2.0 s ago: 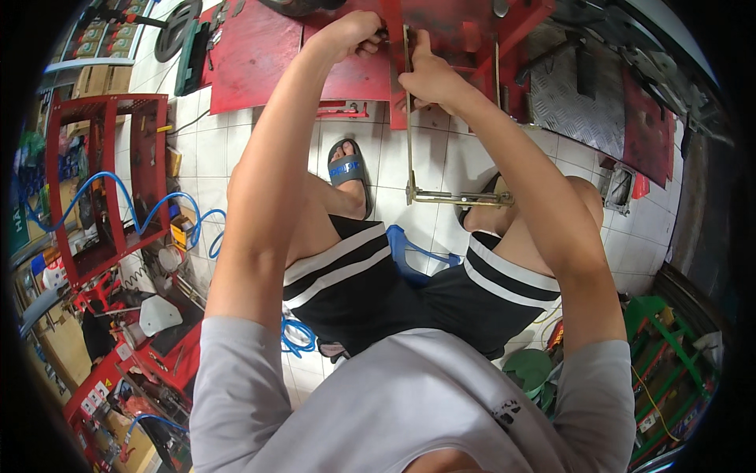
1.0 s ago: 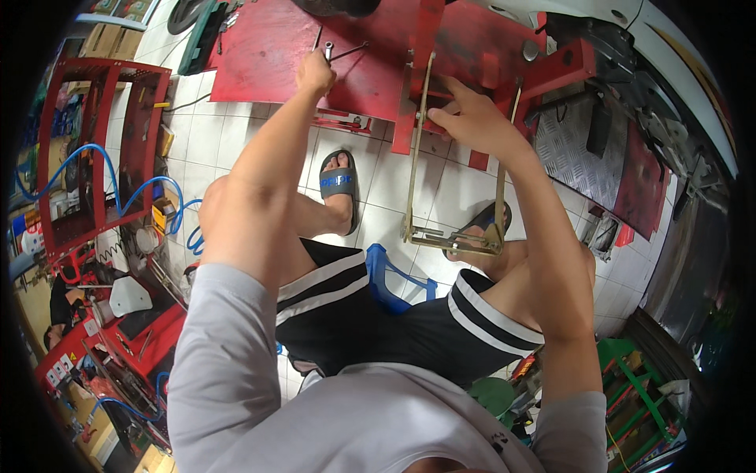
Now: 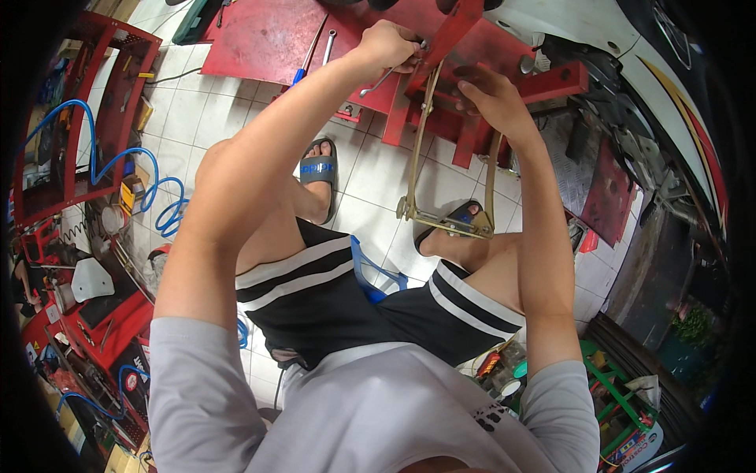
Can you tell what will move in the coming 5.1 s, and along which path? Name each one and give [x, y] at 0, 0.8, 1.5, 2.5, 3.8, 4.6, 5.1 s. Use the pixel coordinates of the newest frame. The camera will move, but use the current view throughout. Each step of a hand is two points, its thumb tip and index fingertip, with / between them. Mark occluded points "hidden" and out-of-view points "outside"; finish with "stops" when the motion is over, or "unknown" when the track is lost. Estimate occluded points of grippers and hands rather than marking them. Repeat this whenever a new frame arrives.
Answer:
silver socket wrench: [389, 72] [408, 77] [416, 32] [411, 45] [406, 78] [412, 65] [406, 42]
left hand: [418, 46]/[419, 45] [427, 43]/[423, 49] [421, 47]/[424, 48] [416, 40]/[420, 50] [410, 62]/[410, 55] [413, 51]/[414, 59] [407, 40]/[407, 44]
right hand: [462, 84]/[456, 73] [445, 83]/[450, 53] [440, 86]/[448, 57] [433, 92]/[448, 57] stops

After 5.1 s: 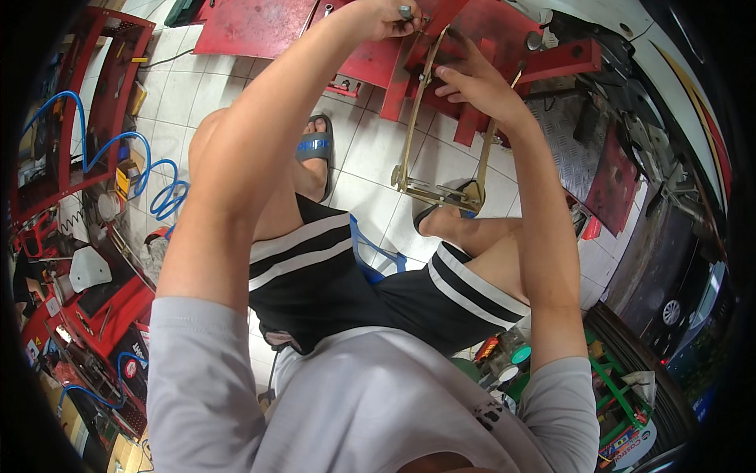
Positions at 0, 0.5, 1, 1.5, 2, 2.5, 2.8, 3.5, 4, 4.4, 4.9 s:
silver socket wrench: [409, 15] [387, 58] [394, 61] [402, 60] [394, 58] [404, 67] [392, 68] [391, 57] [404, 49] [400, 49] [375, 48]
gold metal bracket with crossbar: [438, 196] [440, 197] [440, 197] [441, 197] [435, 193] [435, 192] [438, 195] [438, 193] [437, 193] [437, 193] [432, 182]
left hand: [410, 14]/[410, 18] [410, 34]/[420, 34] [417, 40]/[417, 30] [414, 36]/[412, 31] [407, 32]/[406, 34] [412, 33]/[411, 39] [408, 34]/[406, 35] [411, 29]/[408, 28] [415, 31]/[408, 28] [410, 28]/[415, 32] [405, 33]/[402, 32]
right hand: [438, 68]/[452, 35] [438, 67]/[445, 44] [435, 67]/[436, 45] [435, 73]/[435, 45] [426, 72]/[430, 42] [439, 52]/[429, 46] [433, 40]/[430, 36] [434, 39]/[431, 39] [437, 39]/[429, 33] [432, 38]/[434, 39] [430, 37]/[429, 37]

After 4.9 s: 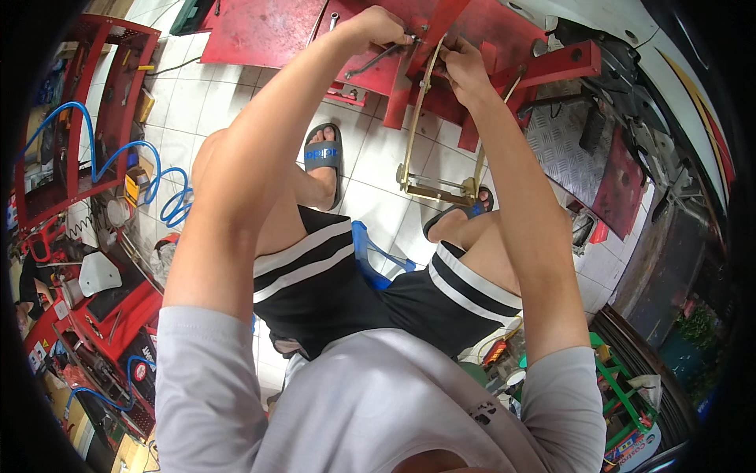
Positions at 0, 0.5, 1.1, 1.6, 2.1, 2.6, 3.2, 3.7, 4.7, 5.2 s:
silver socket wrench: [377, 58] [412, 40] [394, 38] [377, 45] [386, 62] [388, 69] [401, 11] [393, 41] [331, 29] [336, 37]
gold metal bracket with crossbar: [438, 190] [440, 192] [434, 187] [432, 184] [435, 185] [435, 186] [435, 185] [435, 185] [432, 175] [432, 175]
left hand: [406, 41]/[403, 40] [411, 46]/[412, 32] [401, 28]/[406, 34] [402, 34]/[404, 39] [401, 40]/[405, 36] [394, 46]/[410, 32] [407, 33]/[404, 35] [402, 36]/[402, 42] [334, 29]/[328, 32] [328, 46]/[331, 42]
right hand: [431, 44]/[430, 44] [436, 45]/[433, 45] [428, 41]/[427, 43] [428, 59]/[427, 47] [412, 76]/[425, 52] [416, 71]/[424, 54] [415, 70]/[422, 54] [415, 71]/[422, 57] [480, 114]/[484, 108] [523, 100]/[523, 94]

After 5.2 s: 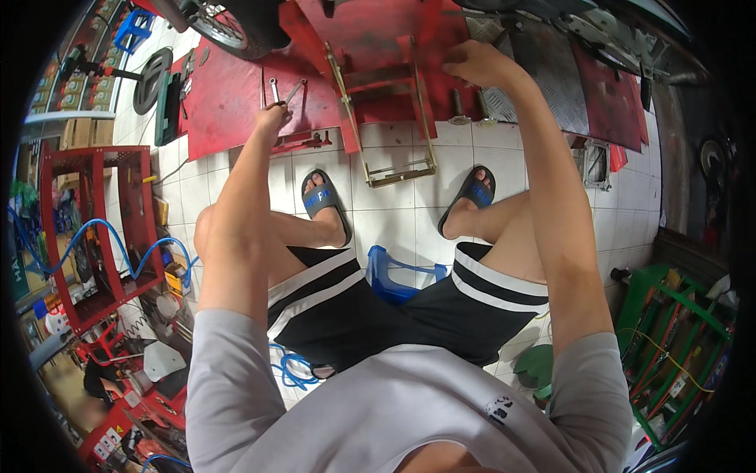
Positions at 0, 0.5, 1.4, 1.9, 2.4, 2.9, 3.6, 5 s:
gold metal bracket with crossbar: [400, 176] [400, 176] [400, 176] [404, 166] [383, 179] [381, 187] stops
curved gold metal arm: [423, 116] [423, 116] [423, 116] [423, 116] [423, 116] [423, 116] [414, 146] [416, 147]
left hand: [283, 106]/[285, 101] [312, 65]/[315, 59] [366, 120]/[354, 116] [430, 161]/[422, 150] [408, 172]/[405, 164] [402, 177]/[400, 171] stops
right hand: [445, 67]/[448, 62] [393, 77]/[391, 68] [394, 106]/[402, 105] [445, 196]/[448, 181] [415, 210]/[431, 190] [405, 204]/[413, 186] [411, 199]/[417, 183] [412, 199]/[414, 185]

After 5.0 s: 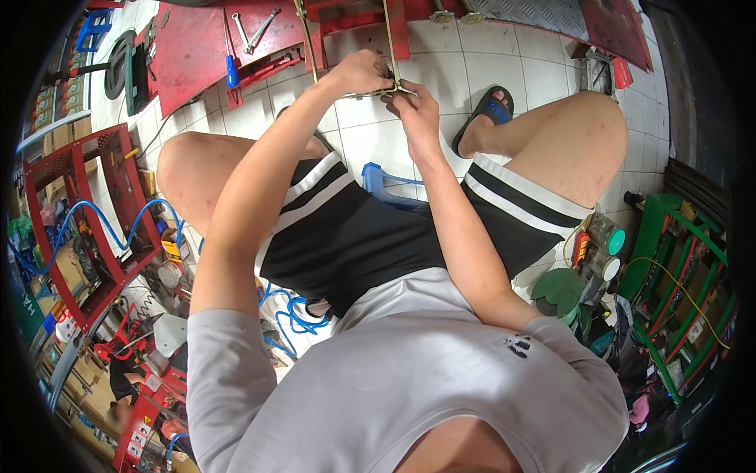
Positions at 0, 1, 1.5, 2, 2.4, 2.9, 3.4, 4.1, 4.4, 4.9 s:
curved gold metal arm: [390, 35] [389, 37] [388, 35] [388, 34] [388, 33] [388, 34] [387, 34] [387, 35] [387, 35] [386, 19]
left hand: [385, 79]/[382, 75] [386, 79]/[382, 72] [387, 84]/[384, 78] [386, 84]/[382, 77] [388, 85]/[382, 80] [387, 85]/[383, 78] [388, 83]/[382, 78] [387, 81]/[384, 76] [387, 84]/[382, 80] [401, 40]/[390, 39]

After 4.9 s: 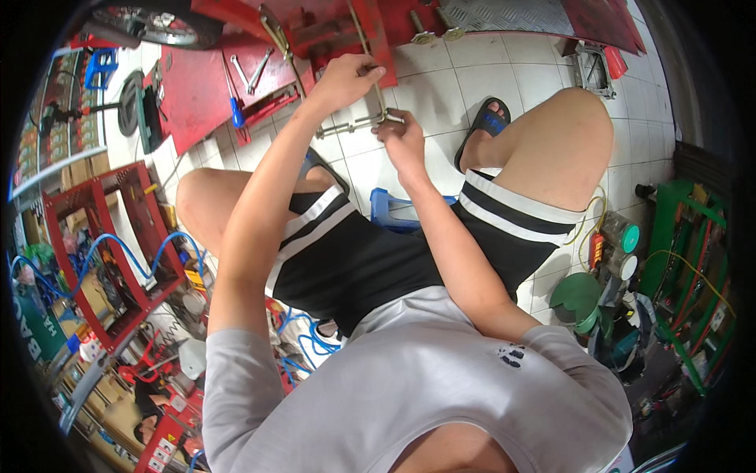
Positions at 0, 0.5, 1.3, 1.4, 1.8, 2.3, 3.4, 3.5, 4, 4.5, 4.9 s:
gold metal bracket with crossbar: [353, 125] [349, 125] [362, 118] [364, 118] [363, 117] [363, 119] [368, 114] [367, 115] [357, 122] [390, 116] [392, 116]
curved gold metal arm: [366, 51] [354, 65] [381, 46] [383, 44] [384, 45] [383, 48] [388, 36] stops
left hand: [383, 69]/[374, 68] [398, 14]/[388, 19] [371, 123]/[369, 119] [371, 123]/[374, 120] [370, 122]/[376, 119] [371, 123]/[377, 120] [383, 126]/[386, 118] [382, 125]/[385, 119] [311, 90]/[309, 94] [351, 111]/[353, 115] [359, 114]/[360, 108]
right hand: [383, 130]/[388, 113] [368, 133]/[379, 112] [400, 104]/[396, 103] [402, 105]/[399, 103] [403, 103]/[400, 98] [404, 105]/[402, 103] [432, 47]/[427, 45] [426, 66]/[420, 65] [373, 166]/[368, 165] [365, 145]/[358, 144] [380, 129]/[371, 125]

